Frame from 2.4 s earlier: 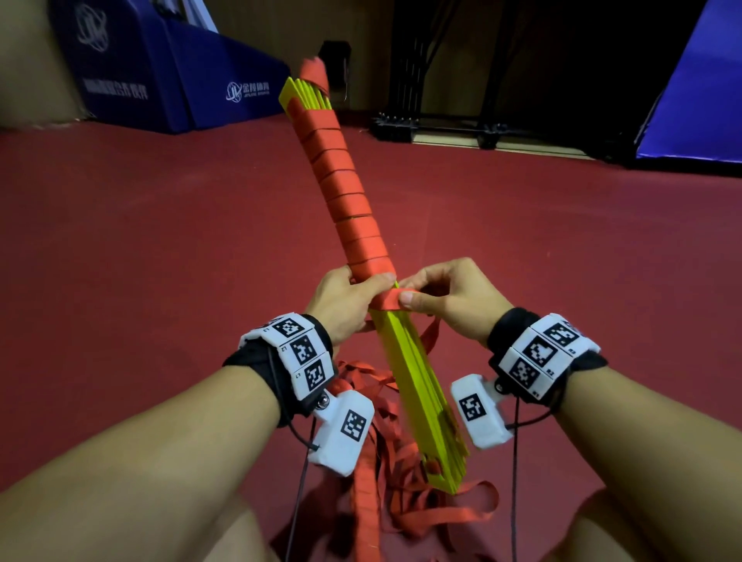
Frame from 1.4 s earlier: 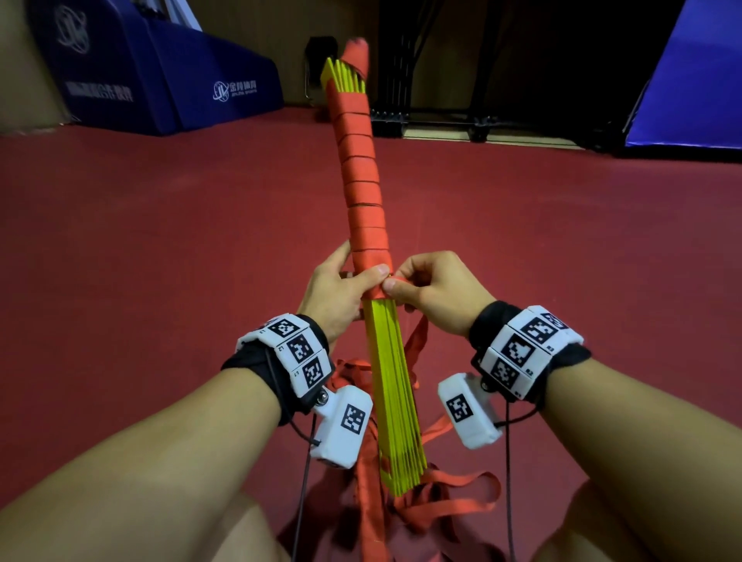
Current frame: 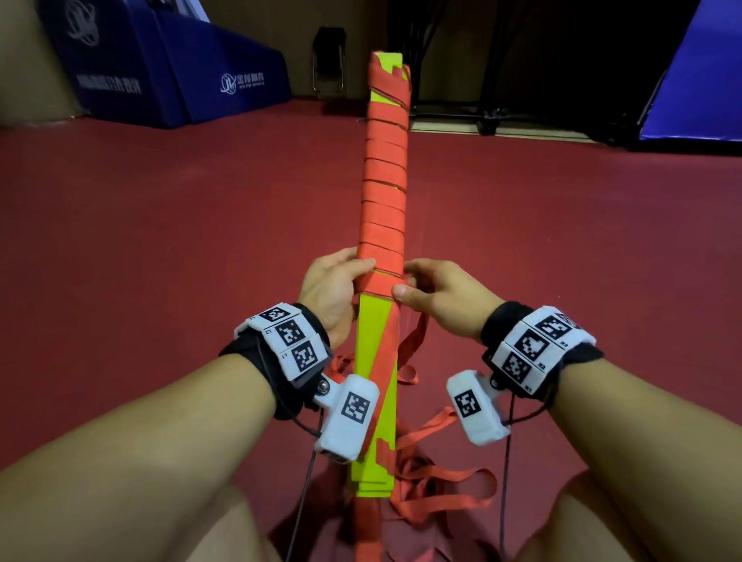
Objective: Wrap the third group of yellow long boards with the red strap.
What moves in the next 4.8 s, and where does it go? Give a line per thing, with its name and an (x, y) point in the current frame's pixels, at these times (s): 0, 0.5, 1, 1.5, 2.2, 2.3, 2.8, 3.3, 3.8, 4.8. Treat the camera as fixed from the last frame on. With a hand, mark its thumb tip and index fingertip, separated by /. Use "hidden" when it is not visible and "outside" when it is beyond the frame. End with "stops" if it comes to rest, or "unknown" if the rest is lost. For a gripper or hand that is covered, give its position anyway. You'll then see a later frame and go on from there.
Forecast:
bundle of yellow long boards: (380, 273) (371, 285) (371, 291) (376, 293) (380, 283) (376, 278) (375, 278) (372, 281) (377, 269) (380, 275)
red strap: (385, 286) (384, 309) (384, 303) (382, 300) (391, 307) (387, 306) (383, 311) (385, 321) (392, 313) (395, 298)
left hand: (373, 265)/(383, 258) (416, 279)/(386, 277) (395, 272)/(379, 275) (372, 268)/(388, 287) (399, 284)/(387, 268) (383, 289)/(378, 262) (411, 279)/(385, 257) (397, 291)/(382, 269) (388, 290)/(370, 248) (386, 272)/(387, 250)
right hand: (391, 287)/(387, 274) (378, 303)/(384, 313) (391, 304)/(387, 303) (379, 296)/(398, 313) (383, 305)/(412, 294) (388, 301)/(409, 289) (382, 308)/(386, 305) (391, 317)/(395, 330) (397, 314)/(405, 318) (390, 302)/(406, 302)

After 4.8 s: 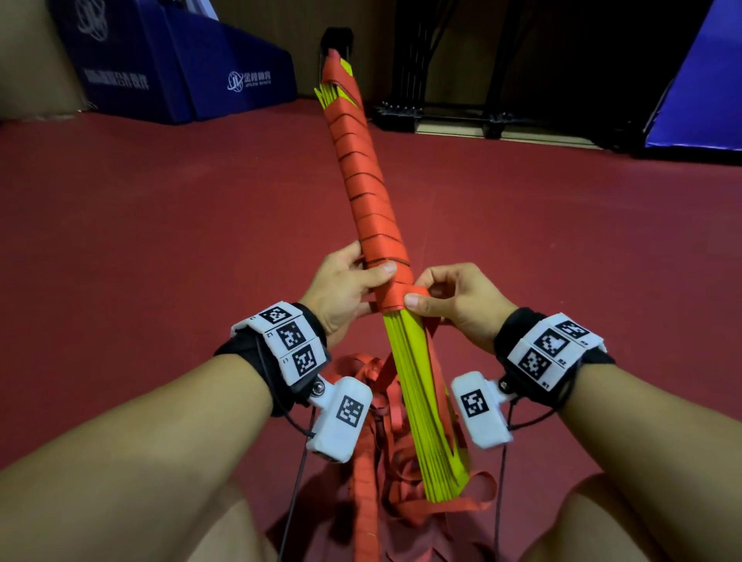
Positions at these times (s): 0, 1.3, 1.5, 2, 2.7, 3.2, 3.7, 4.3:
red strap: (402, 298) (404, 299) (406, 295) (404, 307) (402, 319) (404, 325) (401, 330) (392, 331)
left hand: (395, 271)/(396, 250) (397, 295)/(388, 246) (399, 293)/(394, 249) (430, 276)/(391, 253) (421, 262)/(376, 243) (402, 276)/(383, 247) (387, 281)/(371, 235) (411, 292)/(396, 249)
right hand: (398, 301)/(414, 302) (411, 289)/(435, 314) (413, 286)/(433, 310) (406, 304)/(423, 324) (398, 318)/(415, 323) (412, 332)/(420, 329) (402, 336)/(415, 319) (386, 336)/(402, 335)

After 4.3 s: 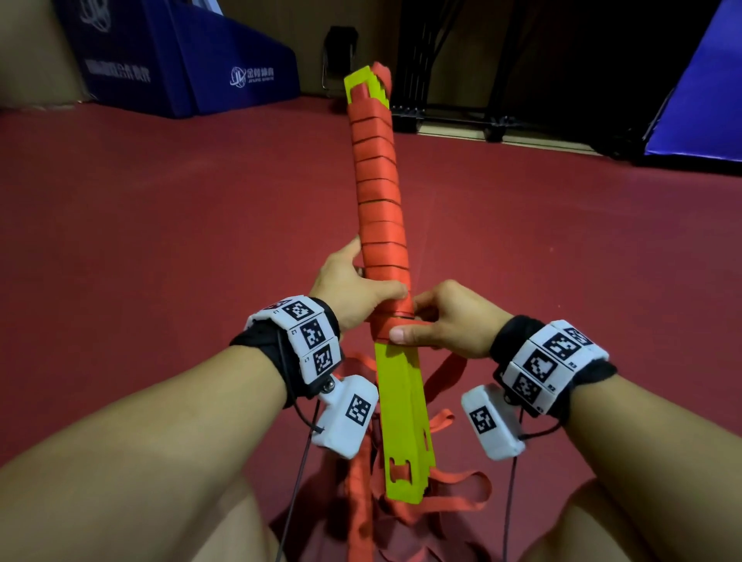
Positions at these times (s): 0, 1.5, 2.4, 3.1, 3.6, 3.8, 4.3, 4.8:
bundle of yellow long boards: (387, 278) (370, 270) (385, 284) (380, 281) (391, 282) (387, 283) stops
left hand: (414, 291)/(400, 248) (426, 273)/(370, 276) (411, 278)/(391, 259) (410, 286)/(388, 278) (397, 290)/(390, 267) (426, 280)/(392, 269) (405, 299)/(389, 292) (412, 292)/(399, 270)
right hand: (387, 334)/(403, 334) (374, 331)/(398, 316) (396, 328)/(390, 312) (391, 338)/(394, 316) (400, 332)/(411, 310) (388, 338)/(402, 315) (385, 343)/(405, 318) (393, 341)/(393, 321)

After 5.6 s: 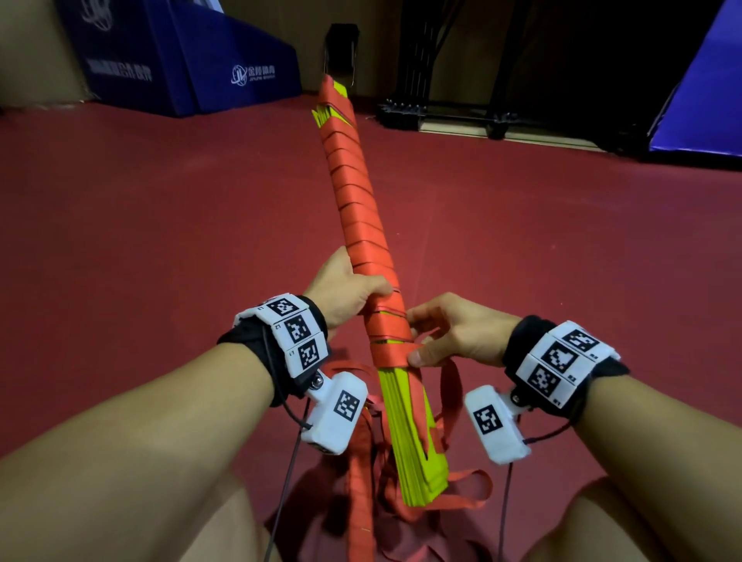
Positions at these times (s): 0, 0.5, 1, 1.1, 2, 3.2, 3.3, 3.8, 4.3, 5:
bundle of yellow long boards: (377, 284) (375, 288) (367, 273) (362, 270) (392, 291) (390, 332) (389, 331) (399, 330) (399, 331) (410, 331)
red strap: (397, 355) (393, 329) (382, 289) (376, 276) (423, 263) (405, 284) (405, 282) (410, 270) (414, 266) (426, 266)
left hand: (399, 291)/(382, 267) (387, 273)/(349, 231) (359, 255)/(355, 229) (353, 254)/(347, 235) (381, 260)/(383, 299) (425, 304)/(411, 274) (427, 303)/(410, 272) (439, 273)/(435, 248) (404, 243)/(418, 245) (408, 256)/(431, 270)
right hand: (409, 360)/(393, 344) (393, 331)/(396, 333) (402, 275)/(399, 270) (405, 287)/(390, 270) (429, 238)/(438, 260) (407, 260)/(438, 300) (406, 261)/(438, 301) (413, 250)/(437, 281) (420, 246)/(430, 277) (436, 243)/(446, 265)

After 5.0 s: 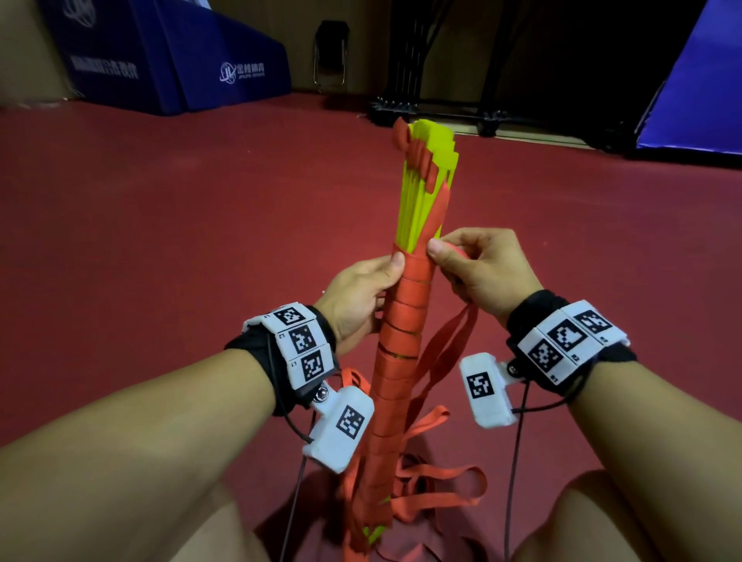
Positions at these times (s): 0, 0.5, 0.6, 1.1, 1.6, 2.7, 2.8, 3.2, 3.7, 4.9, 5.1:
bundle of yellow long boards: (401, 330) (375, 327) (379, 326) (383, 332) (384, 331) (388, 340) (384, 339) (383, 341) (386, 343) (393, 342) (390, 335)
red strap: (417, 264) (422, 263) (421, 264) (397, 275) (398, 277) (400, 281) (397, 278) (387, 273) (401, 266) stops
left hand: (399, 255)/(422, 268) (392, 263)/(404, 278) (396, 271)/(400, 279) (424, 285)/(401, 273) (417, 276)/(410, 263) (427, 286)/(420, 264) (426, 284)/(413, 274) (419, 290)/(408, 274) (401, 277)/(406, 258) (409, 284)/(405, 259) (420, 285)/(401, 262)
right hand: (427, 241)/(437, 263) (427, 271)/(416, 279) (426, 273)/(416, 282) (391, 252)/(413, 273) (401, 254)/(423, 293) (396, 259)/(421, 283) (397, 257)/(413, 279) (377, 255)/(393, 270) (406, 247)/(431, 275) (404, 240)/(420, 264) (406, 240)/(421, 257)

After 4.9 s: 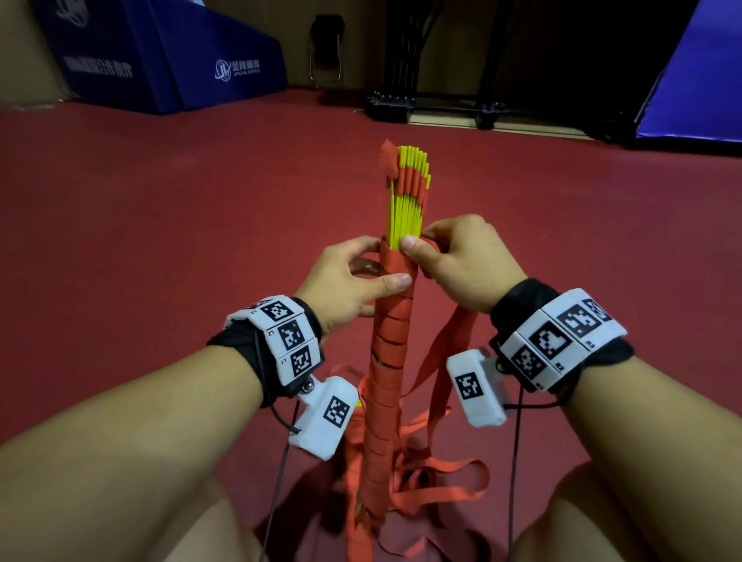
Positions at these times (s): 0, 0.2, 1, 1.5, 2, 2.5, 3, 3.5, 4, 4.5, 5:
bundle of yellow long boards: (391, 336) (388, 330) (395, 329) (395, 339) (392, 330) (369, 330) (376, 346) (381, 345) (382, 349) (375, 349) (392, 361)
red strap: (399, 261) (396, 259) (401, 259) (403, 260) (399, 266) (387, 267) (392, 266) (387, 268) (388, 267) (383, 268) (398, 269)
left hand: (406, 278)/(401, 252) (417, 279)/(397, 255) (398, 268)/(406, 247) (410, 271)/(404, 251) (416, 282)/(403, 256) (394, 292)/(394, 256) (410, 290)/(391, 257) (422, 291)/(408, 256) (407, 282)/(395, 252) (413, 280)/(404, 252) (414, 282)/(401, 257)
right hand: (400, 233)/(417, 258) (402, 233)/(418, 250) (405, 230)/(409, 244) (408, 234)/(429, 262) (389, 243)/(420, 260) (389, 248)/(392, 254) (398, 248)/(419, 284) (379, 243)/(427, 272) (390, 242)/(416, 266) (367, 239)/(425, 267) (394, 232)/(413, 262)

